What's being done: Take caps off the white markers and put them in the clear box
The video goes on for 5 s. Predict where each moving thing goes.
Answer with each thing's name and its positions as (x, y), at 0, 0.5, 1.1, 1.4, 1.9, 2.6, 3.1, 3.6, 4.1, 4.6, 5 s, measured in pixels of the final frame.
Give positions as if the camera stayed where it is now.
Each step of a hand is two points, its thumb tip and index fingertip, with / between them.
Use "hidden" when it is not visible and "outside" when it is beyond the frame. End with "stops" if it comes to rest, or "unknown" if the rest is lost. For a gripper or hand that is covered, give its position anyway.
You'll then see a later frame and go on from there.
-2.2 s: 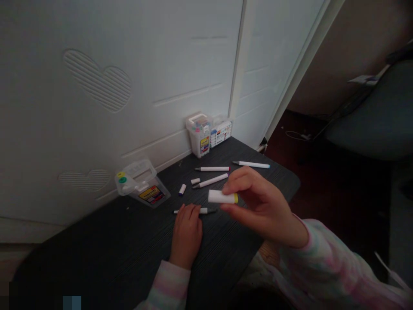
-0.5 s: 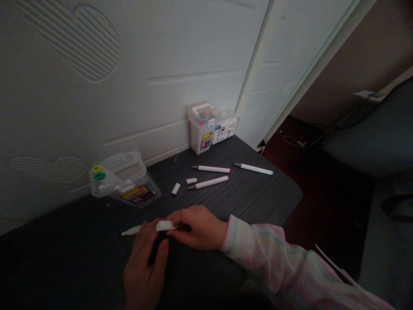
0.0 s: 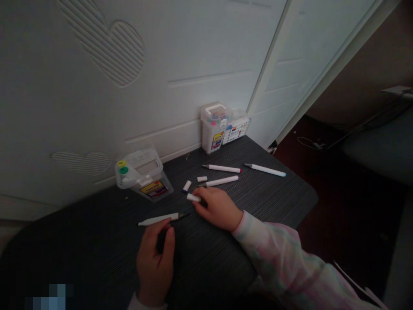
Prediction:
white cap with dark blue end: (187, 187) (187, 187) (187, 187) (187, 187) hidden hidden (183, 227) (177, 224) (173, 219) stops
white marker with purple end: (220, 182) (211, 184) (213, 186) (216, 180) (194, 188) (198, 187) (194, 222) (196, 217) (204, 202) (204, 187) (203, 190)
left hand: (170, 231)/(170, 222) (168, 231)/(171, 224) (170, 231)/(173, 224) (169, 233)/(173, 226) (154, 231)/(158, 226) (176, 235)/(183, 230) (179, 238)/(178, 227) (170, 232)/(171, 224) (168, 227)/(171, 217) stops
right hand: (195, 206)/(193, 200) (213, 186)/(209, 182) (217, 187)/(212, 184) (217, 185)/(212, 181) (193, 191)/(186, 186) (194, 192)/(190, 188) (177, 241)/(175, 233) (181, 229)/(181, 227) (189, 197)/(185, 195) (205, 190)/(198, 189) (204, 193)/(199, 189)

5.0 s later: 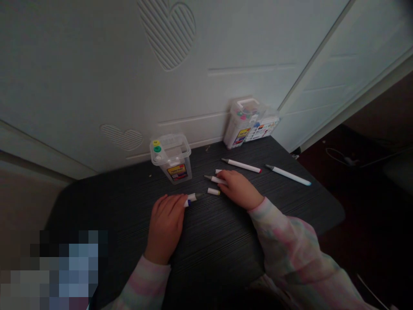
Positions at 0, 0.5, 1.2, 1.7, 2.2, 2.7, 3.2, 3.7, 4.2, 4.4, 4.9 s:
white cap with dark blue end: (187, 203) (167, 202) (170, 200) (182, 207) (189, 210) (190, 212) (189, 211) (188, 213) (159, 198) (157, 199) (167, 200)
white marker with dark green tips: (190, 198) (173, 201) (211, 199) (212, 188) (207, 193) (208, 202) (207, 203) (207, 202) (206, 203) (187, 214) (188, 215)
left hand: (184, 207)/(189, 198) (176, 204)/(175, 195) (170, 200)/(173, 196) (183, 207)/(181, 203) (193, 213)/(189, 207) (192, 211)/(195, 210) (191, 209)/(194, 214) (193, 212)/(194, 210) (159, 198)/(161, 201) (157, 198)/(158, 200) (165, 199)/(167, 200)
right hand: (220, 184)/(216, 180) (201, 203)/(194, 191) (218, 179)/(214, 187) (229, 172)/(221, 177) (221, 180)/(215, 182) (215, 189)/(213, 196) (216, 191)/(213, 197) (215, 188)/(215, 197) (204, 207)/(201, 204) (193, 227)/(183, 220) (196, 223)/(182, 219)

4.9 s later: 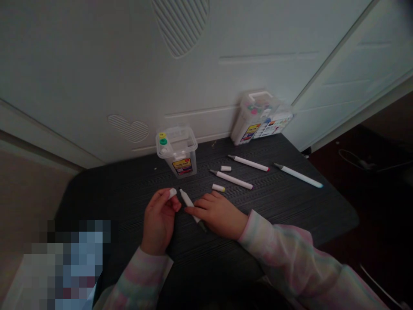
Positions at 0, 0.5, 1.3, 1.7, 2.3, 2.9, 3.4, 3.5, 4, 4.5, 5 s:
white cap with dark blue end: (172, 193) (176, 201) (166, 196) (170, 194) (173, 198) (180, 206) (181, 211) (182, 211) (160, 196) (195, 190) (195, 193)
white marker with dark green tips: (192, 209) (215, 198) (204, 215) (205, 225) (206, 229) (205, 228) (205, 222) (206, 222) (207, 230) (211, 207) (210, 211)
left hand: (170, 192)/(172, 193) (177, 199)/(178, 196) (168, 194)/(167, 193) (171, 192)/(172, 190) (174, 197)/(173, 193) (175, 199)/(185, 202) (175, 203)/(187, 209) (175, 203)/(188, 209) (152, 187)/(164, 196) (187, 192)/(186, 185) (163, 143)/(159, 148)
right hand: (199, 218)/(186, 212) (210, 204)/(204, 193) (204, 206)/(198, 211) (199, 216)/(189, 224) (197, 224)/(189, 229) (194, 228)/(197, 232) (199, 232)/(197, 229) (199, 232)/(200, 232) (195, 235)/(198, 233) (202, 199)/(203, 202) (200, 208)/(199, 201)

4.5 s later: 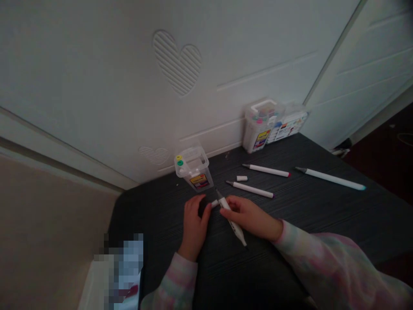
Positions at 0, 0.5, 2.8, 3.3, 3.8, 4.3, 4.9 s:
white marker with dark green tips: (231, 220) (231, 223) (262, 185) (264, 179) (250, 189) (246, 190) (236, 204)
white marker cap: hidden hidden hidden (194, 204) (194, 217) (222, 217) (217, 216)
left hand: (207, 205)/(205, 199) (180, 165)/(178, 169) unknown
right hand: (220, 212)/(223, 214) (221, 221)/(219, 213) (250, 178)/(246, 173) (262, 164)/(257, 165) (249, 173)/(247, 175) (248, 181)/(250, 175) (238, 195)/(240, 200)

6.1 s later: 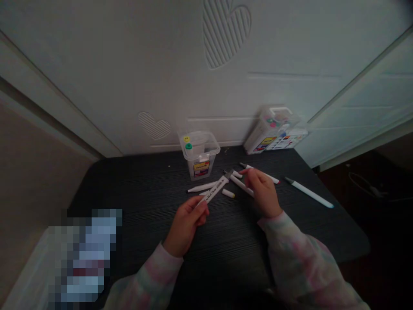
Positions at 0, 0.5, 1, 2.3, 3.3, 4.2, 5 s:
white marker with dark green tips: (215, 189) (213, 191) (205, 193) (214, 198) (204, 136) (193, 141) (193, 141)
white cap with dark green end: (237, 174) (236, 173) (247, 167) (234, 185) (214, 117) (192, 137) (192, 137)
white marker with dark chisel tip: (203, 187) (203, 187) (203, 187) (203, 187) (203, 187) (207, 186) (215, 180)
white marker cap: (201, 202) (204, 203) (187, 208) (192, 213) hidden hidden hidden
left hand: (209, 202)/(211, 204) (207, 204)/(207, 206) (198, 201)/(200, 198) (204, 207)/(204, 211) (176, 194)/(177, 190) (190, 200)/(191, 198) (178, 194)/(178, 194)
right hand: (245, 172)/(236, 176) (236, 174)/(236, 174) (248, 171)/(246, 169) (233, 183)/(229, 187) (209, 120)/(207, 122) (220, 177)/(218, 175) (221, 188)/(218, 181)

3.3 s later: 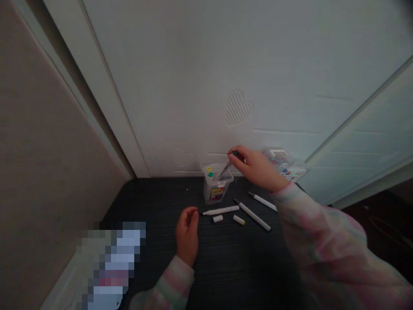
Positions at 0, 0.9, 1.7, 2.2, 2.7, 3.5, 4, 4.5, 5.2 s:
white marker with dark green tips: (225, 168) (214, 170) stops
white cap with dark green end: (233, 156) (214, 167) stops
white marker with dark chisel tip: (221, 210) (221, 210) (231, 204) (256, 192) (264, 194) (240, 217) (235, 217) (239, 217) (246, 230)
white marker cap: (234, 208) (232, 208) (242, 211) (250, 213) (252, 213) (222, 233) (218, 233) (222, 233) (229, 249)
left hand: (197, 212)/(197, 210) (208, 219)/(209, 218) (199, 213)/(198, 213) (209, 220)/(211, 220) (217, 223)/(218, 223) (228, 233)/(228, 230) (229, 234)/(227, 229) (231, 234)/(232, 233) (237, 248)/(234, 255)
right hand: (230, 158)/(227, 158) (234, 202)/(232, 200) (235, 211)/(232, 205) (256, 201)/(253, 195) (263, 203)/(262, 196) (240, 223)/(238, 215) (231, 215)/(231, 222) (233, 214)/(233, 222) (239, 223)/(241, 232)

